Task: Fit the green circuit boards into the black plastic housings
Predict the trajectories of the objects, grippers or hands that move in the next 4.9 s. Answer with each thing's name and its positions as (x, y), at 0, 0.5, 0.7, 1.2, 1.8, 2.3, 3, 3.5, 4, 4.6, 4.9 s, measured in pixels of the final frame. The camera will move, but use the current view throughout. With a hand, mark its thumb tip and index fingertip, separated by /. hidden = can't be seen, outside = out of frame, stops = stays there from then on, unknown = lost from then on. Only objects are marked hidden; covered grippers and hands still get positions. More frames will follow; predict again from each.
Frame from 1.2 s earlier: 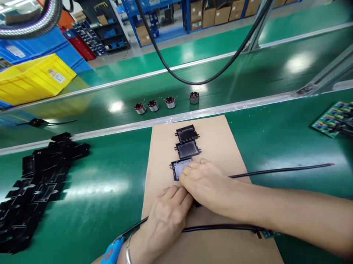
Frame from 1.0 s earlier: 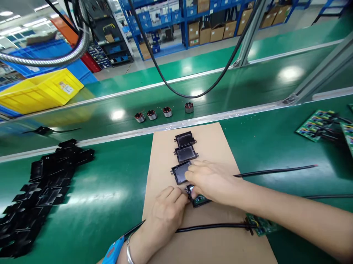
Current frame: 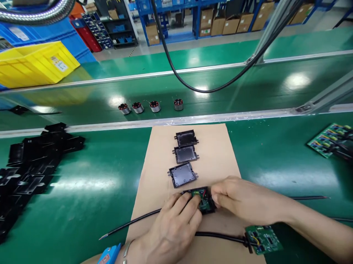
green circuit board with black cables: (200, 200) (198, 200) (197, 194) (201, 199) (197, 195) (199, 194) (200, 194) (193, 200) (200, 198) (205, 194) (211, 202)
black plastic housing: (202, 201) (199, 201) (200, 197) (203, 201) (200, 199) (201, 197) (200, 195) (194, 201) (201, 198) (205, 196) (210, 203)
left hand: (191, 218)/(199, 211) (194, 220)/(201, 211) (190, 217)/(208, 198) (192, 219)/(207, 204) (197, 219)/(207, 203) (198, 218)/(209, 200) (182, 213)/(190, 188) (185, 212)/(192, 189) (187, 214)/(200, 198) (192, 221)/(210, 199) (187, 219)/(205, 194)
right hand: (216, 195)/(224, 209) (219, 196)/(226, 211) (217, 194)/(228, 210) (221, 196)/(217, 196) (223, 196)/(216, 205) (222, 201)/(220, 208) (220, 203)/(215, 206) (197, 198)/(200, 200) (224, 201)/(214, 198) (226, 196)/(218, 207) (228, 195)/(219, 197)

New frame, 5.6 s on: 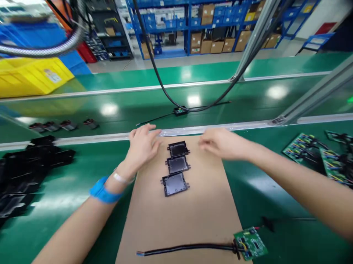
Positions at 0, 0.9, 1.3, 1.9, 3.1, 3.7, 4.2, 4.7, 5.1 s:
green circuit board with black cables: (250, 243) (190, 219) (195, 228) (201, 227) (183, 209) (182, 210) (184, 211) (185, 207) (189, 209)
black plastic housing: (175, 184) (175, 184) (173, 186) (186, 206) (183, 211) (183, 210) (184, 213) (185, 210) (190, 210)
left hand: (160, 141)/(162, 132) (192, 217)/(197, 223) (157, 232)/(164, 194) (179, 254)/(183, 216) (174, 226)/(176, 200) (171, 208)/(170, 225) (169, 217)/(170, 219) (169, 212)/(177, 208) (175, 220)/(181, 210)
right hand: (207, 148)/(207, 150) (207, 216)/(197, 218) (207, 227)/(201, 224) (205, 217)/(205, 221) (193, 205)/(190, 211) (187, 205)/(189, 212) (190, 210)/(188, 216) (183, 224)/(182, 213) (197, 207)/(196, 211)

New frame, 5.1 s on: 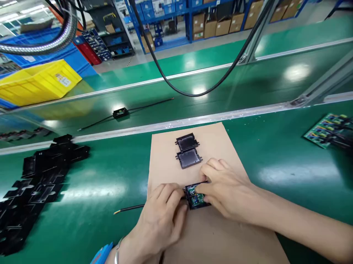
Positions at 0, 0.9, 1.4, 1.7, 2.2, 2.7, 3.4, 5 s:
green circuit board with black cables: (197, 196) (213, 187) (210, 183) (208, 184) (204, 184) (208, 182) (220, 187) (183, 105)
black plastic housing: (197, 197) (213, 188) (211, 184) (209, 185) (205, 185) (210, 185) (221, 190) (183, 107)
left hand: (183, 206)/(189, 197) (195, 210)/(214, 196) (202, 210)/(214, 199) (206, 213)/(213, 201) (207, 212)/(213, 203) (212, 214)/(220, 193) (209, 212)/(223, 192) (183, 111)/(180, 102)
right hand: (204, 194)/(204, 197) (234, 193)/(227, 188) (232, 189)/(235, 199) (231, 185)/(230, 196) (229, 191)/(233, 200) (233, 187)/(229, 195) (232, 189)/(225, 193) (248, 185)/(236, 186)

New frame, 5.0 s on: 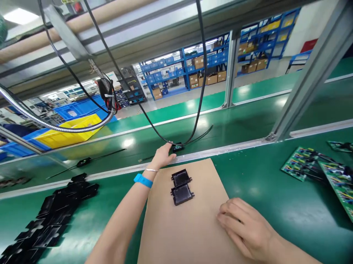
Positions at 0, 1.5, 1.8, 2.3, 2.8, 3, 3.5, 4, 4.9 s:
green circuit board with black cables: (178, 147) (109, 161) stops
black plastic housing: (178, 148) (109, 161) stops
green circuit board with black cables: hidden hidden hidden hidden hidden (198, 203) (213, 238) (218, 240) (202, 227)
green circuit board with black cables: hidden hidden hidden hidden hidden (206, 229) (218, 256) (223, 262) (195, 236)
panel of green circuit boards with cables: (340, 183) (233, 187) (233, 192) (223, 156) (223, 187) outside outside outside outside
left hand: (178, 151)/(176, 143) (294, 208)/(293, 194) (313, 227)/(298, 206) (267, 210)/(257, 171) (209, 242)/(216, 221) outside outside outside (179, 259)/(182, 251)

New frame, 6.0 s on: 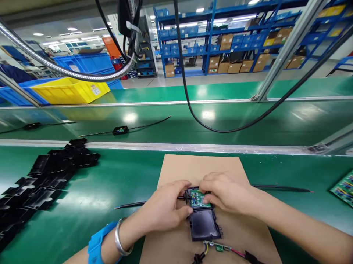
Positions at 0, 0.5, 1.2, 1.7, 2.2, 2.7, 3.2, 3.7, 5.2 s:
black plastic housing: (200, 199) (200, 200) (199, 200) (200, 200) (202, 201) (202, 201) (205, 199) (205, 197) (208, 196)
green circuit board with black cables: (200, 198) (198, 196) (199, 197) (203, 197) (204, 200) (202, 201) (205, 196) (205, 195) (207, 194)
left hand: (190, 209)/(194, 188) (190, 207)/(196, 189) (185, 203)/(185, 204) (182, 202)/(186, 209) (187, 200)/(190, 198) (190, 200)/(194, 202) (206, 218)/(204, 211) (202, 209)/(205, 207) (202, 215)/(211, 199)
right hand: (206, 200)/(206, 198) (205, 198)/(202, 198) (201, 201)/(204, 203) (205, 200)/(202, 202) (207, 201)/(205, 205) (208, 204)/(203, 203) (220, 210)/(204, 189) (212, 203)/(201, 188) (225, 196)/(220, 202)

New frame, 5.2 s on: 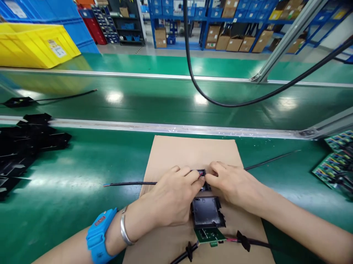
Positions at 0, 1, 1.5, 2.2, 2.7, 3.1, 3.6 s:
black plastic housing: (208, 212) (208, 212) (208, 212) (208, 212) (208, 212) (217, 218) (212, 199)
black plastic housing: (202, 181) (201, 182) (202, 186) (209, 186) (209, 107) stops
green circuit board with black cables: (202, 180) (201, 182) (202, 186) (209, 186) (209, 106) stops
green circuit board with black cables: (210, 235) (210, 235) (210, 235) (210, 235) (210, 235) (212, 231) (210, 217)
left hand: (194, 199)/(204, 183) (179, 184)/(187, 172) (177, 181)/(187, 173) (186, 196)/(201, 178) (179, 112)/(179, 107) (230, 256)/(222, 213) (218, 206)/(209, 218)
right hand: (218, 180)/(212, 185) (203, 173)/(201, 171) (186, 185)/(184, 171) (218, 178)/(213, 174) (228, 111)/(224, 110) (239, 233)/(244, 242) (226, 212)/(220, 213)

